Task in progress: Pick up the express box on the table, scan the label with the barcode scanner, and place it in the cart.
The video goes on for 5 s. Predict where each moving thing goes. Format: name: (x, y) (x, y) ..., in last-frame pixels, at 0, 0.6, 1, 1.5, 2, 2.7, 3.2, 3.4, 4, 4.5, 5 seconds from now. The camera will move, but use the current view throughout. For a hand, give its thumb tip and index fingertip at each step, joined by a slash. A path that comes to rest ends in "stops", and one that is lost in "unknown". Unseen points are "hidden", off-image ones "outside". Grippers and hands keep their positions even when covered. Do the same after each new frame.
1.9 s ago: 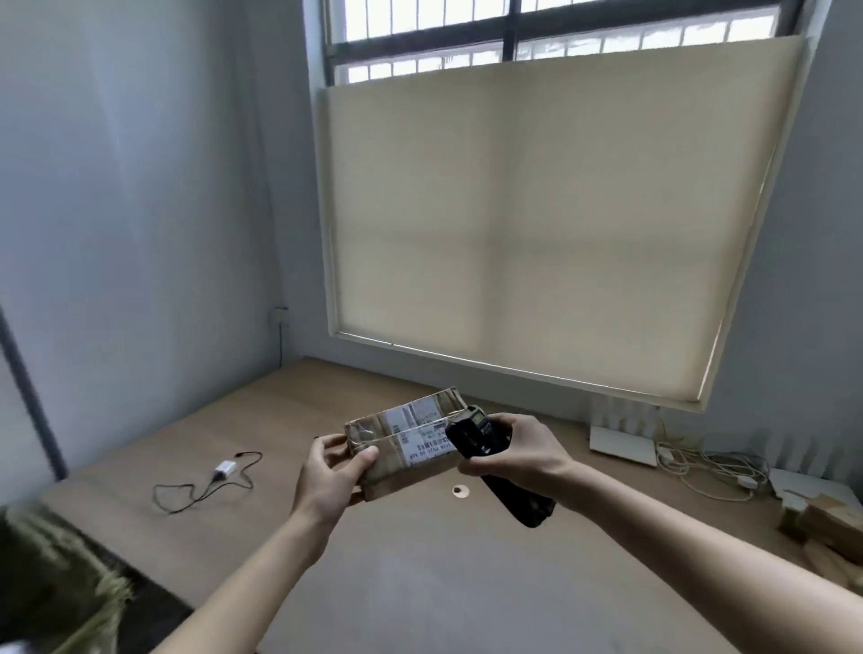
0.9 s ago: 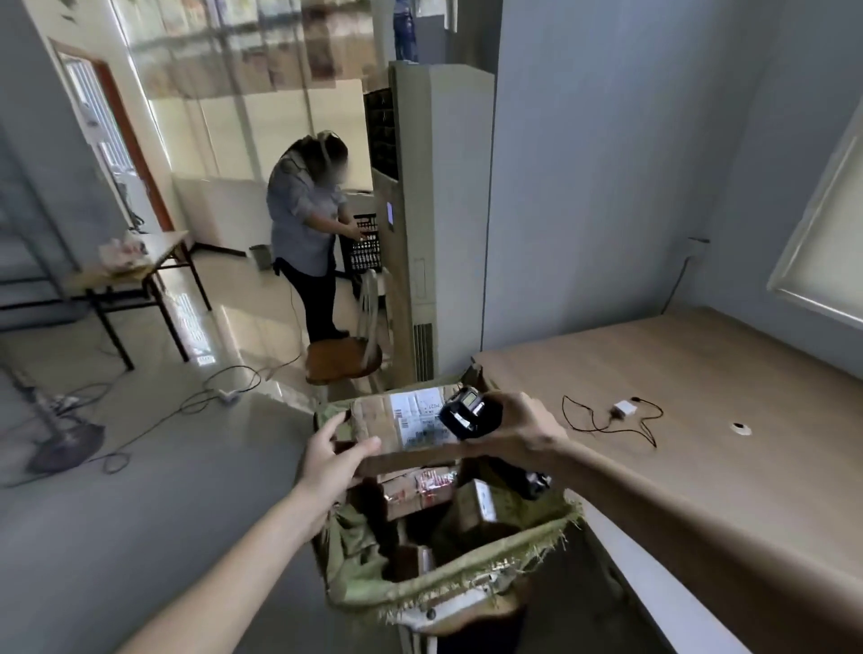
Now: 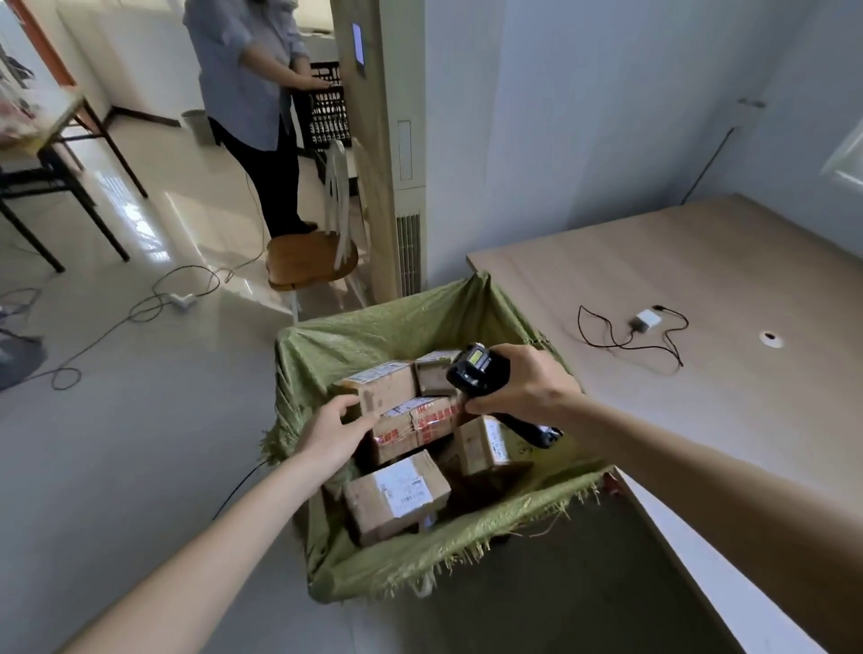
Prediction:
black handheld barcode scanner: (502, 396) outside hidden hidden hidden hidden hidden hidden hidden hidden hidden
left hand: (378, 410)/(363, 396) outside unknown
right hand: (463, 407)/(478, 367) outside unknown

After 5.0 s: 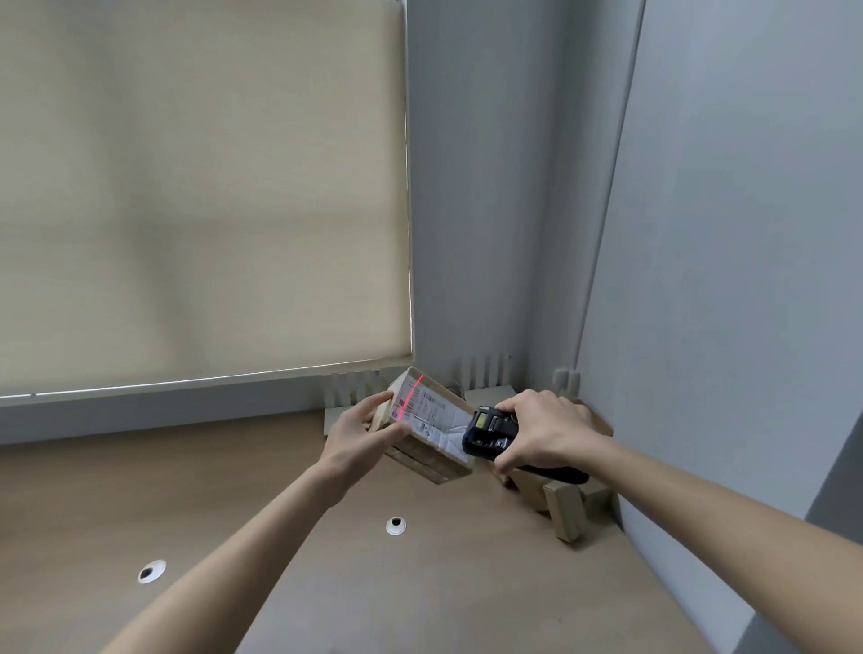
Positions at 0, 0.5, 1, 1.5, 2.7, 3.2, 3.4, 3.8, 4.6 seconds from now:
black handheld barcode scanner: (519, 446) (514, 439) (415, 459) outside hidden hidden hidden outside (451, 597)
cardboard box with large white label: (429, 426) (421, 428) (314, 439) outside hidden hidden hidden hidden hidden
left hand: (408, 430)/(398, 396) (401, 432)/(390, 397) (287, 455)/(272, 416) outside unknown
right hand: (493, 470)/(496, 427) (495, 459)/(495, 421) (366, 472)/(387, 440) outside unknown

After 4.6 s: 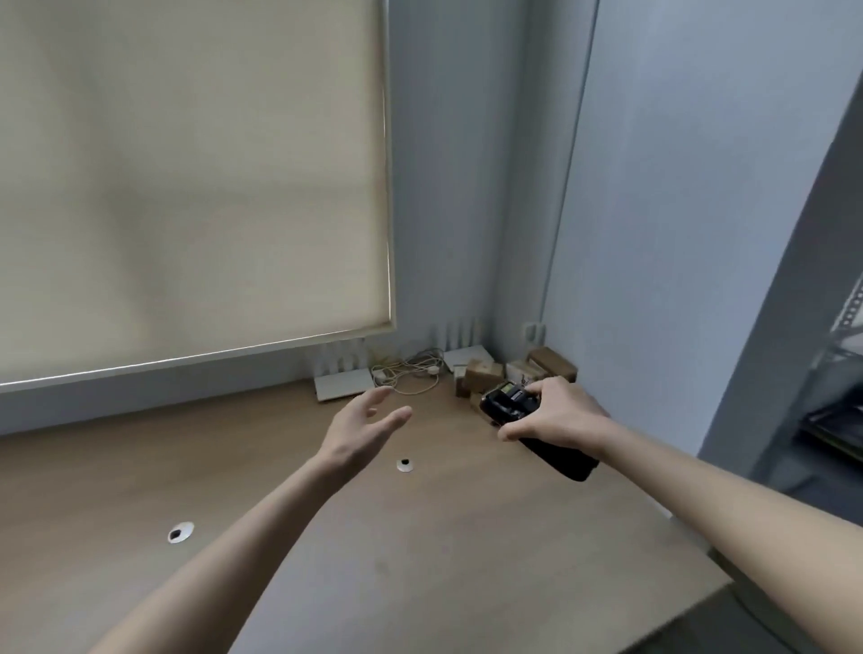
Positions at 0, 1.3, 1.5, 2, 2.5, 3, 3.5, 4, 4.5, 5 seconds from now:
black handheld barcode scanner: (538, 432) (595, 430) (586, 443) (573, 441) (590, 441) (601, 416) (623, 392) (633, 437) (507, 460) (423, 480)
slim cardboard box with handwritten numbers: (544, 433) (544, 433) (544, 433) (545, 436) (555, 431) (553, 405) (551, 369) (540, 407) (391, 453) (314, 475)
left hand: (410, 409)/(395, 389) (535, 403)/(527, 398) (543, 409)/(535, 402) (542, 419)/(534, 413) (551, 406)/(540, 414) (543, 386)/(533, 383) (540, 368)/(536, 345) (526, 398)/(517, 380) (361, 443)/(353, 414) (267, 471)/(258, 442)
right hand: (496, 437)/(515, 409) (570, 417)/(586, 424) (567, 430)/(581, 438) (559, 428)/(569, 434) (573, 424)/(586, 428) (579, 398)/(592, 399) (597, 374)/(600, 363) (603, 440)/(597, 403) (482, 495)/(469, 435) (397, 520)/(395, 458)

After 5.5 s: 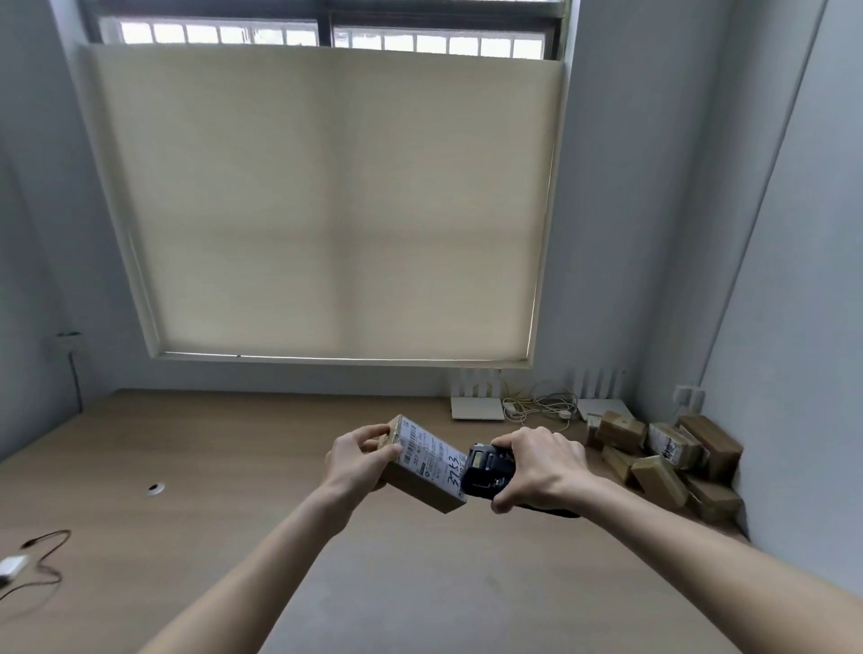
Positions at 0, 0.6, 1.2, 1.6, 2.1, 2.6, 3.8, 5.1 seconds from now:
black handheld barcode scanner: (515, 480) (155, 538) outside outside outside outside (835, 565) (691, 495)
slim cardboard box with handwritten numbers: (426, 464) (79, 530) outside outside outside outside hidden hidden
left hand: (398, 449)/(392, 429) outside outside outside outside outside (696, 460)/(678, 449) (655, 464)/(643, 459)
right hand: (490, 505)/(494, 461) (89, 568)/(132, 508) outside outside outside outside (776, 532)/(818, 544) (673, 476)/(691, 485)

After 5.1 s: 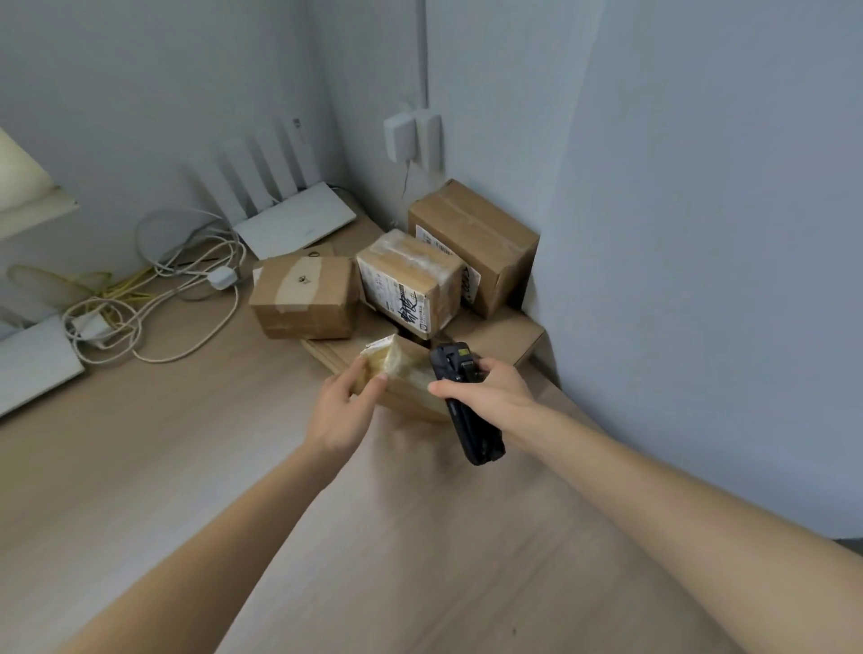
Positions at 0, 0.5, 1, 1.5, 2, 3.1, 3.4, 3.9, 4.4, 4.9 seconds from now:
black handheld barcode scanner: (468, 403) (495, 456) hidden hidden hidden hidden hidden hidden hidden hidden
yellow-taped cardboard box with handwritten characters: (406, 376) (396, 434) outside hidden hidden hidden hidden hidden hidden hidden
left hand: (384, 372)/(365, 353) (350, 411)/(335, 420) unknown
right hand: (426, 384)/(463, 367) (444, 439)/(485, 396) unknown

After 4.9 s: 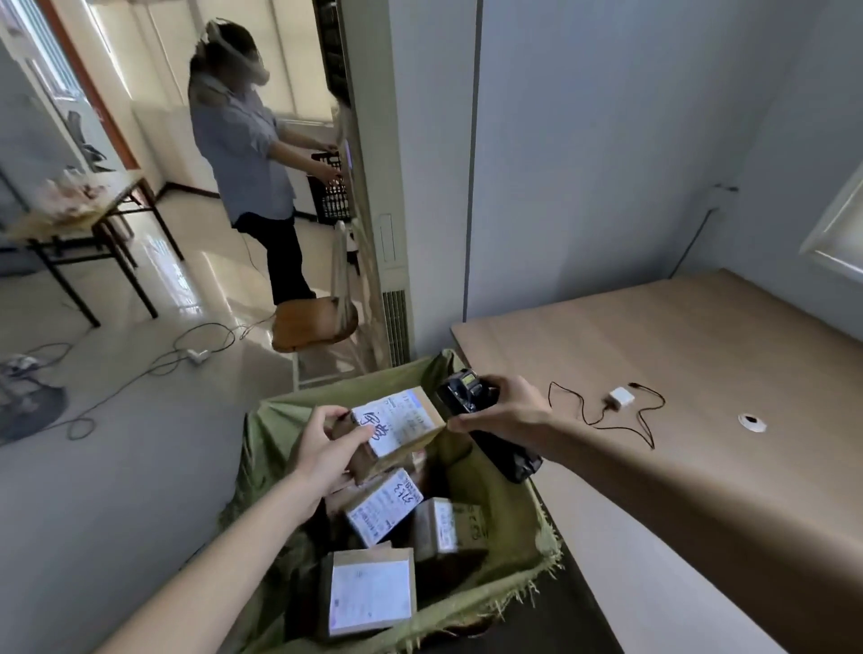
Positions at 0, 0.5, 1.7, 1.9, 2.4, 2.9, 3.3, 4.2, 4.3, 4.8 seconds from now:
yellow-taped cardboard box with handwritten characters: (395, 429) (436, 466) hidden hidden hidden hidden hidden hidden hidden hidden
left hand: (373, 427)/(354, 415) (399, 436)/(378, 433) unknown
right hand: (446, 424)/(461, 398) (466, 437)/(479, 421) unknown

